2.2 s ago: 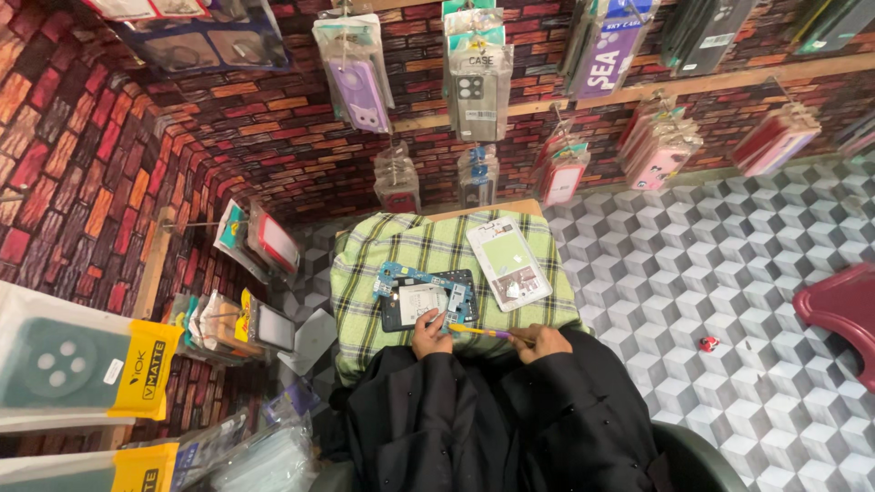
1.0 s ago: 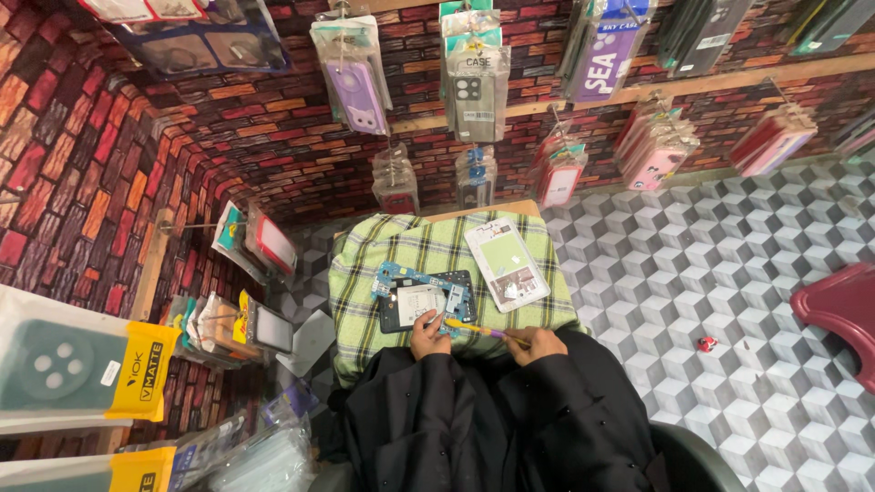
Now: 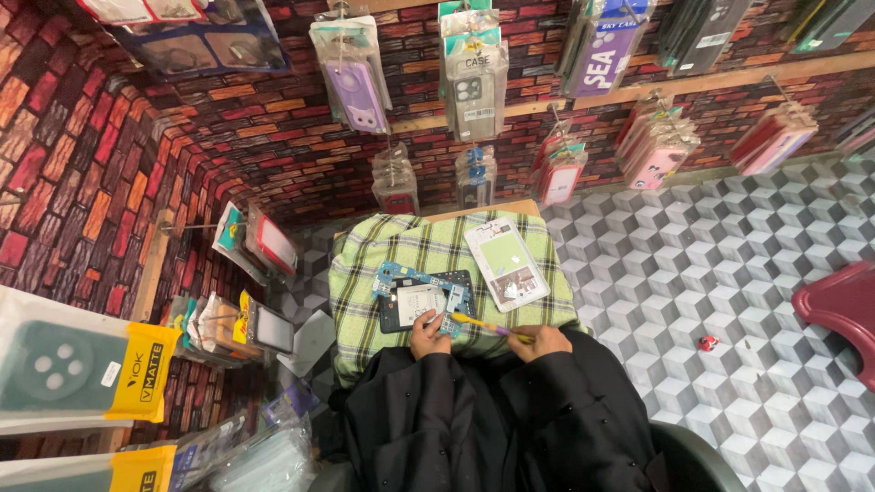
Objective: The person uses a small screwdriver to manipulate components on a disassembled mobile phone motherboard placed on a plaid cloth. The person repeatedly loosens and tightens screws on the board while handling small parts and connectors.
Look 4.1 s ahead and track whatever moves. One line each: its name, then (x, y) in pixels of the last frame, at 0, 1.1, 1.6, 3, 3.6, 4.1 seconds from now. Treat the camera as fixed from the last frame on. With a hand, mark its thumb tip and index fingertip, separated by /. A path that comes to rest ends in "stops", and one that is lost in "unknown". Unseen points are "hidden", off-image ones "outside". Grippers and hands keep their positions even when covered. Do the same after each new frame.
yellow and purple hand tool: (495, 328) (485, 333) (492, 338) (480, 334) (487, 331) (509, 287)
left hand: (449, 331)/(434, 308) (448, 330)/(433, 306) (447, 332)/(432, 306) (440, 322)/(431, 303) (426, 315)/(430, 307) (449, 320)/(434, 306)
right hand: (509, 339)/(514, 331) (503, 343)/(505, 335) (506, 345)/(509, 337) (497, 341)/(497, 335) (506, 338)/(507, 331) (536, 311)/(537, 295)

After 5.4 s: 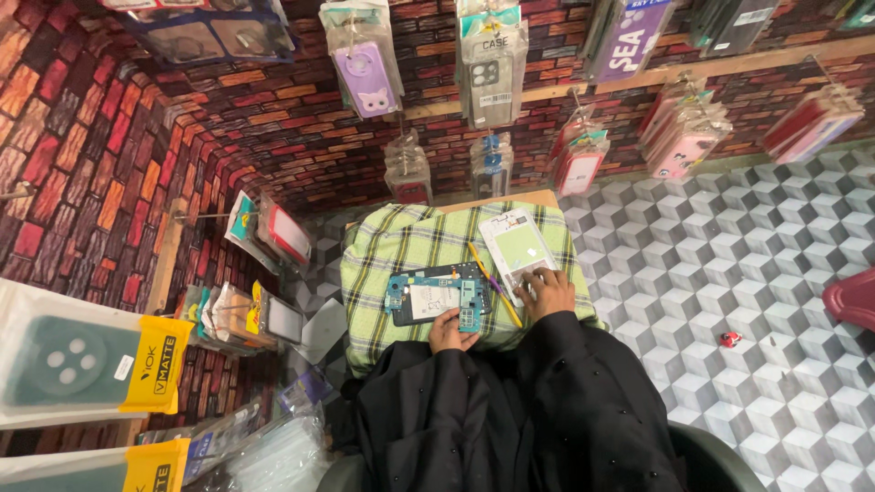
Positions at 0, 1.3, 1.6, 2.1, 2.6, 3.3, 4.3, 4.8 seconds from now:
left hand: (457, 316)/(457, 306) (475, 334)/(472, 309) (475, 335)/(474, 312) (480, 323)/(473, 311) (474, 318)/(473, 316) stops
right hand: (521, 291)/(526, 278) (486, 323)/(486, 309) (486, 321)/(487, 308) (486, 322)/(487, 315) (486, 317)/(483, 311) (491, 315)/(487, 313) (487, 314)/(485, 312) (493, 318)/(489, 318)

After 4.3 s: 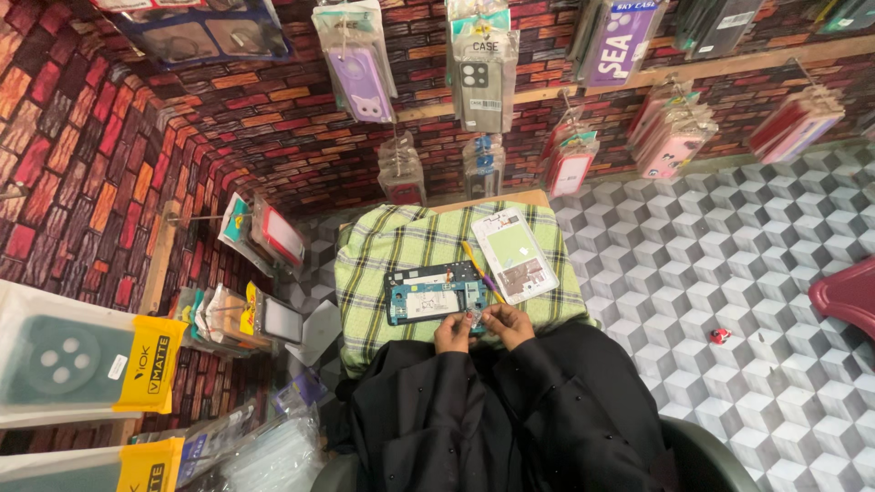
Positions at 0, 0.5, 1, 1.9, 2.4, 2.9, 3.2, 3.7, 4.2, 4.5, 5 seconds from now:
left hand: (469, 311)/(471, 314) (474, 313)/(475, 315) (476, 313)/(475, 318) (477, 316)/(475, 318) (483, 320)/(480, 322) (476, 315)/(474, 316) (476, 316)/(475, 319) (471, 313)/(471, 315) (464, 326)/(464, 310) (471, 323)/(469, 309) (475, 328)/(471, 312)

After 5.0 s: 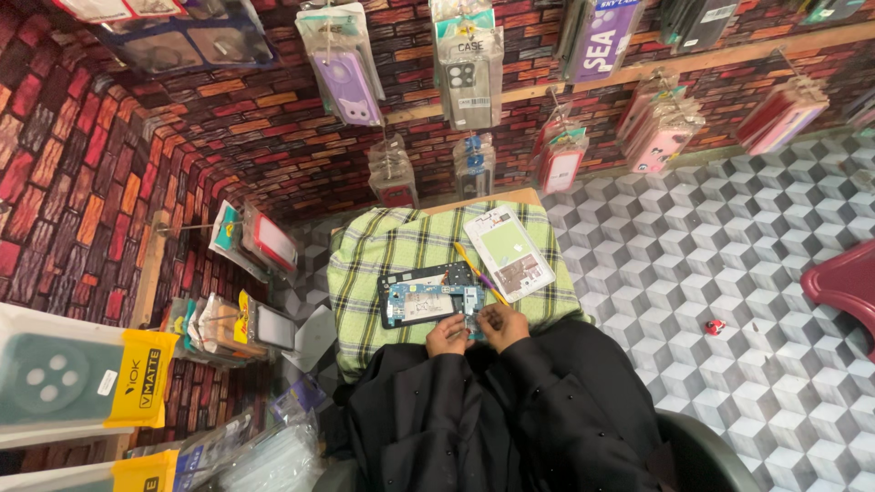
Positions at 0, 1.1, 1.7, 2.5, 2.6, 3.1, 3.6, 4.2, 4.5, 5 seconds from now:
left hand: (467, 328)/(463, 312) (468, 330)/(465, 310) (471, 327)/(463, 311) (469, 323)/(459, 313) (469, 322)/(458, 312) (482, 323)/(467, 316) (484, 325)/(475, 308) (484, 321)/(476, 316) (469, 314)/(466, 307) (469, 314)/(466, 314)

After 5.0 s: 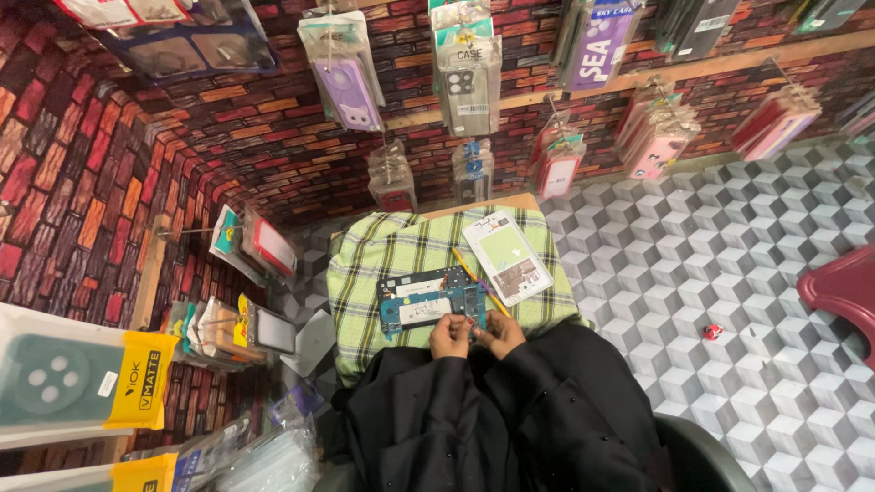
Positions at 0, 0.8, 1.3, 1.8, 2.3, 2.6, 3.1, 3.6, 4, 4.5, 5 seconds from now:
blue phone motherboard: (443, 297) (448, 283) (440, 290) (451, 298) (485, 284) (487, 289) (498, 291) (501, 300) (499, 293) (492, 288) (499, 290)
left hand: (469, 319)/(465, 319) (472, 319)/(465, 311) (465, 314)/(460, 308) (470, 327)/(463, 324) (469, 318)/(440, 301) (456, 309)/(446, 300) (458, 311)/(450, 298) (461, 311)/(453, 301) (452, 310)/(451, 299) (456, 310)/(458, 302) (462, 311)/(469, 310)
right hand: (473, 331)/(476, 324) (470, 334)/(471, 321) (468, 343)/(465, 330) (495, 313)/(496, 290) (492, 316)/(492, 306) (475, 329)/(476, 315) (477, 329)/(480, 315) (474, 332)/(476, 315) (473, 331)/(473, 311) stops

